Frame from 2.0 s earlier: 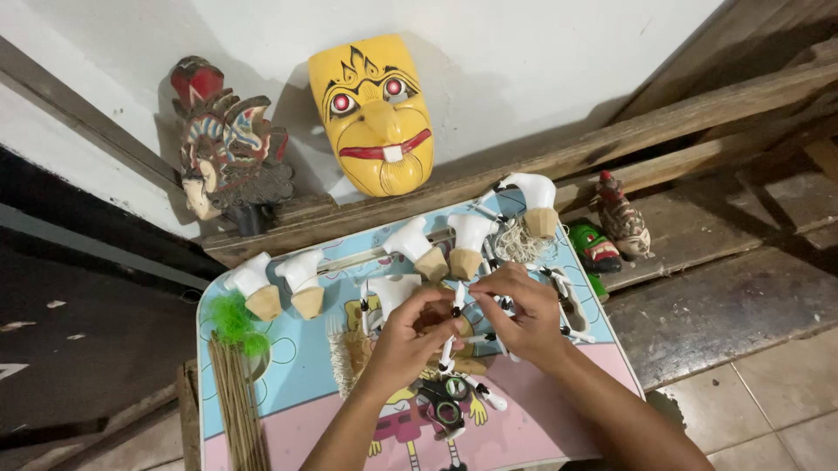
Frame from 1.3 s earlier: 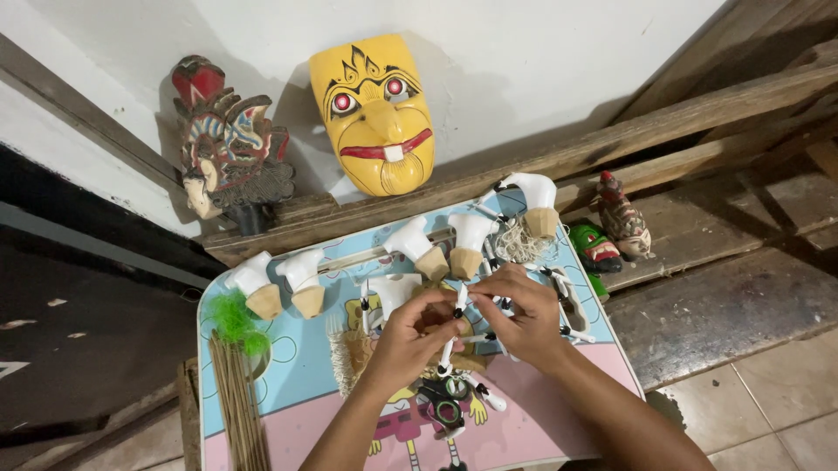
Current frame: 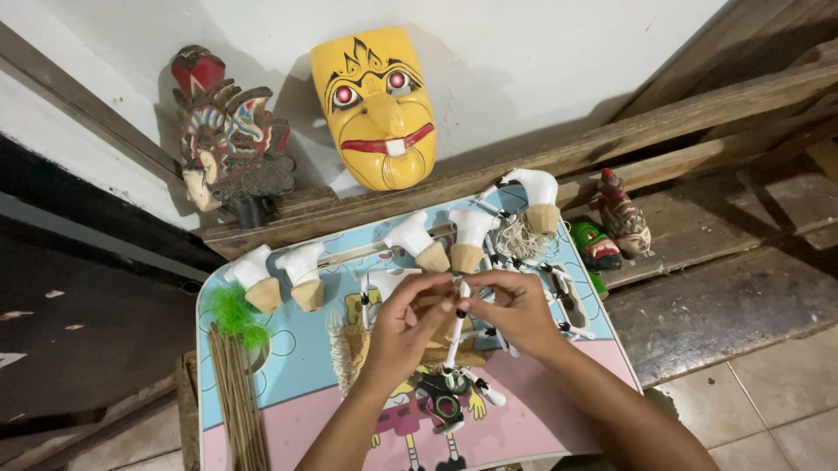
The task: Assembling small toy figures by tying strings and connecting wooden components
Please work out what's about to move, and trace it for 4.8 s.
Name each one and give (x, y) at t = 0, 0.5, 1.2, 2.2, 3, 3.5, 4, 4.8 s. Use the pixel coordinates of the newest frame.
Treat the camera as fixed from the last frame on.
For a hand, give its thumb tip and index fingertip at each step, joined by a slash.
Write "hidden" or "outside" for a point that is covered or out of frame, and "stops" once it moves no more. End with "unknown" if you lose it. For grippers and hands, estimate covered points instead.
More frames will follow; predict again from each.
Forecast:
white puppet arm with black bands: (457, 328) (451, 334) (459, 328) (470, 335) (469, 334) (448, 316) (427, 310) (415, 308)
left hand: (451, 306)/(452, 276) (450, 302)/(452, 296) (439, 297)/(427, 289) (448, 300)/(427, 288) (448, 300)/(447, 282) (425, 285)/(427, 278) (401, 275)/(402, 272) (384, 266)/(388, 266)
right hand: (463, 305)/(462, 282) (449, 318)/(449, 293) (455, 304)/(456, 275) (455, 294)/(448, 284) (452, 290)/(446, 282) (464, 294)/(459, 289) (451, 348)/(444, 334) (467, 280)/(466, 273)

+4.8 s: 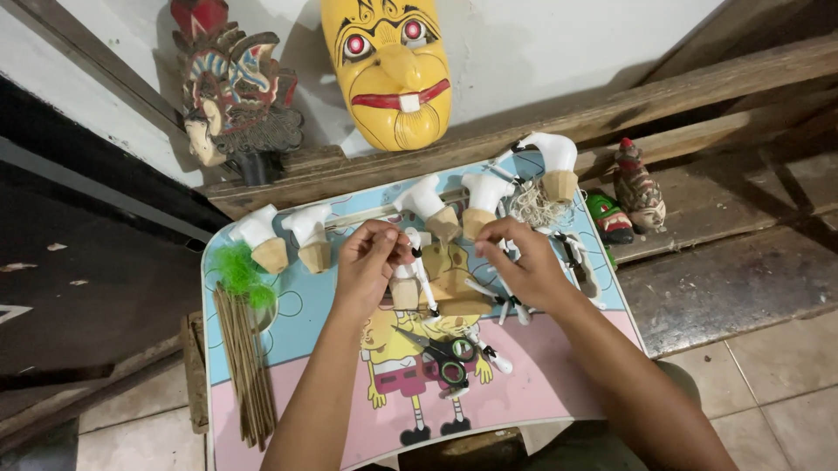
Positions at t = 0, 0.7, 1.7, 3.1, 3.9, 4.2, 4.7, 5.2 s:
white puppet arm with black bands: (423, 275) (425, 275) (432, 277) (437, 285) stops
spool of cream string: (352, 320) (352, 320) (352, 320) (347, 324) (428, 342) (365, 283) (295, 274) (374, 358)
white wooden puppet torso: (405, 281) (405, 281) (409, 275) (409, 263) stops
left hand: (393, 231)/(396, 231) (408, 237)/(412, 237) (404, 255)/(409, 250) (367, 299)/(330, 297) (441, 327)/(455, 294) (364, 268)/(379, 231) (292, 261)/(317, 226) (387, 348)/(390, 326)
right hand: (478, 247)/(477, 240) (450, 280)/(447, 274) (456, 274)/(451, 271) (456, 281)/(453, 278) (434, 334)/(441, 293) (463, 294)/(462, 300) (515, 229)/(511, 237) (520, 226)/(526, 231)

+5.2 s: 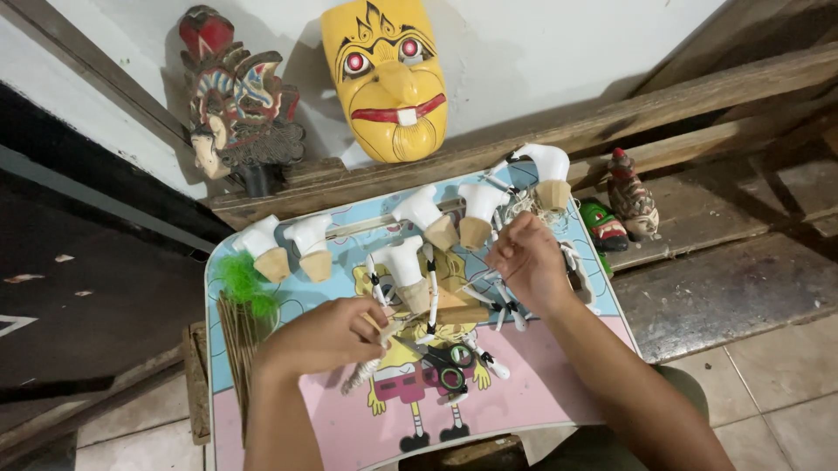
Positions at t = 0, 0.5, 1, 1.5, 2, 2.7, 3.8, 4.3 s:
spool of cream string: (371, 360) (389, 364) stops
white wooden puppet torso: (405, 271) (405, 271) (405, 271) (408, 263) (411, 272) hidden hidden (413, 291)
left hand: (384, 351)/(387, 329) (393, 313)/(390, 279) (423, 269)/(396, 236) (415, 249)/(413, 232) (417, 261)/(421, 246) (419, 260)/(418, 250) (416, 258)/(415, 256) (421, 255)/(421, 252)
right hand: (513, 232)/(518, 236) (476, 243)/(479, 227) (461, 255)/(460, 239) (461, 257)/(465, 238) (458, 259)/(464, 240) (460, 258)/(465, 241) (444, 294)/(437, 292) (444, 284)/(437, 281)

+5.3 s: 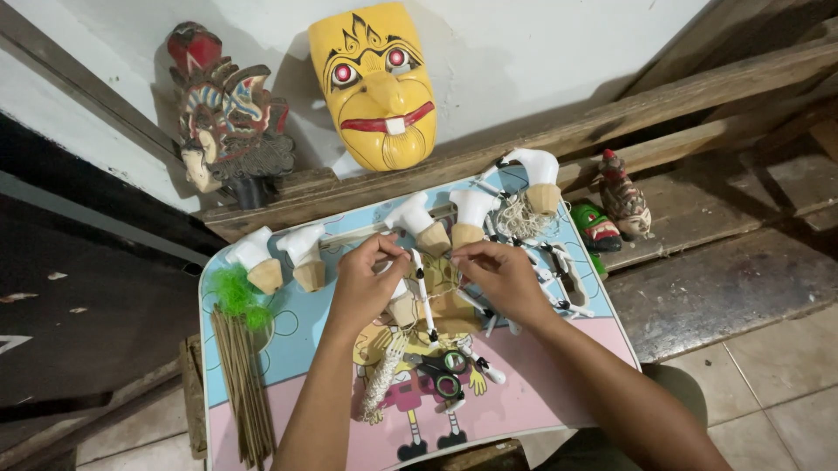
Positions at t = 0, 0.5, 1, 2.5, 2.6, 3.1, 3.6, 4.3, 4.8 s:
white puppet arm with black bands: (424, 296) (423, 297) (423, 297) (424, 298) (423, 298) (416, 292) (407, 288) (399, 286) (382, 283)
spool of cream string: (382, 375) (382, 375) (382, 375) (382, 375) (382, 375) (382, 375) (387, 374) (390, 370) (385, 357)
left hand: (406, 261)/(404, 259) (407, 261)/(405, 260) (407, 262)/(404, 260) (407, 262)/(403, 261) (406, 263)/(403, 260) (400, 256)/(397, 256) (388, 253)/(388, 251) (391, 250)/(391, 250) (382, 255)/(379, 253)
right hand: (458, 263)/(452, 255) (459, 269)/(447, 258) (451, 281)/(444, 272) (449, 291)/(437, 280) (451, 286)/(437, 279) (469, 254)/(452, 240) (494, 243)/(490, 236) (488, 263)/(479, 254) (470, 299)/(456, 300)

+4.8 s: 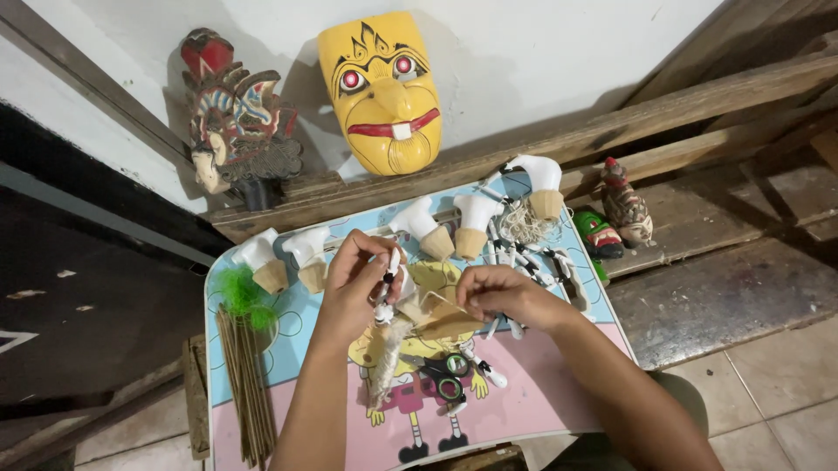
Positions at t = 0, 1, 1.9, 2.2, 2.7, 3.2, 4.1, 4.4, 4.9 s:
white puppet arm with black bands: (388, 284) (402, 292) (393, 290) (381, 291) (361, 287) (360, 287) (377, 303) (393, 315) (417, 324)
spool of cream string: (389, 358) (395, 352) (394, 358) (415, 334) (427, 298) (416, 282) (420, 303) (430, 319) (456, 339)
left hand: (388, 257)/(385, 255) (403, 273)/(402, 272) (394, 266)/(389, 266) (378, 267)/(374, 268) (348, 261)/(344, 265) (344, 256)/(339, 258) (367, 282)/(360, 282) (385, 291)/(381, 285) (420, 302)/(415, 297)
right hand: (473, 302)/(460, 303) (453, 303)/(453, 293) (453, 328)/(460, 333) (456, 345)/(464, 349) (502, 304)/(521, 302) (542, 286)/(554, 269) (545, 264)/(541, 269) (549, 263)/(543, 269) (555, 266)/(548, 270)

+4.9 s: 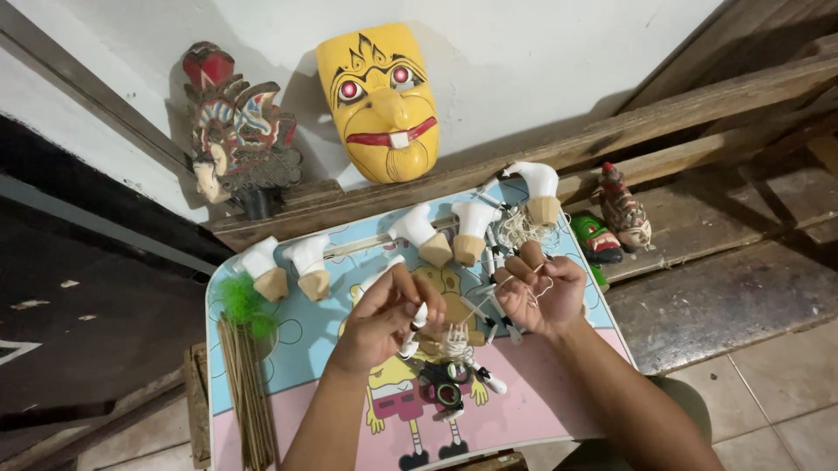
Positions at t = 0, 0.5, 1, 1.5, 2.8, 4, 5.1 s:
white puppet arm with black bands: (414, 330) (430, 330) (440, 337) (444, 333) (453, 336) (435, 336) (459, 320)
spool of cream string: (454, 344) (463, 340) (470, 344) (473, 337) (483, 340) (491, 340) (477, 320)
left hand: (416, 308)/(411, 303) (435, 314)/(430, 311) (448, 322)/(442, 321) (454, 322)/(450, 325) (460, 319)/(460, 321) (440, 317)/(440, 311) (457, 302)/(457, 303)
right hand: (552, 270)/(545, 275) (552, 282)/(548, 286) (550, 276)/(546, 280) (557, 284)/(555, 289) (555, 268)/(553, 268) (491, 311)/(491, 326) (485, 284)/(488, 289)

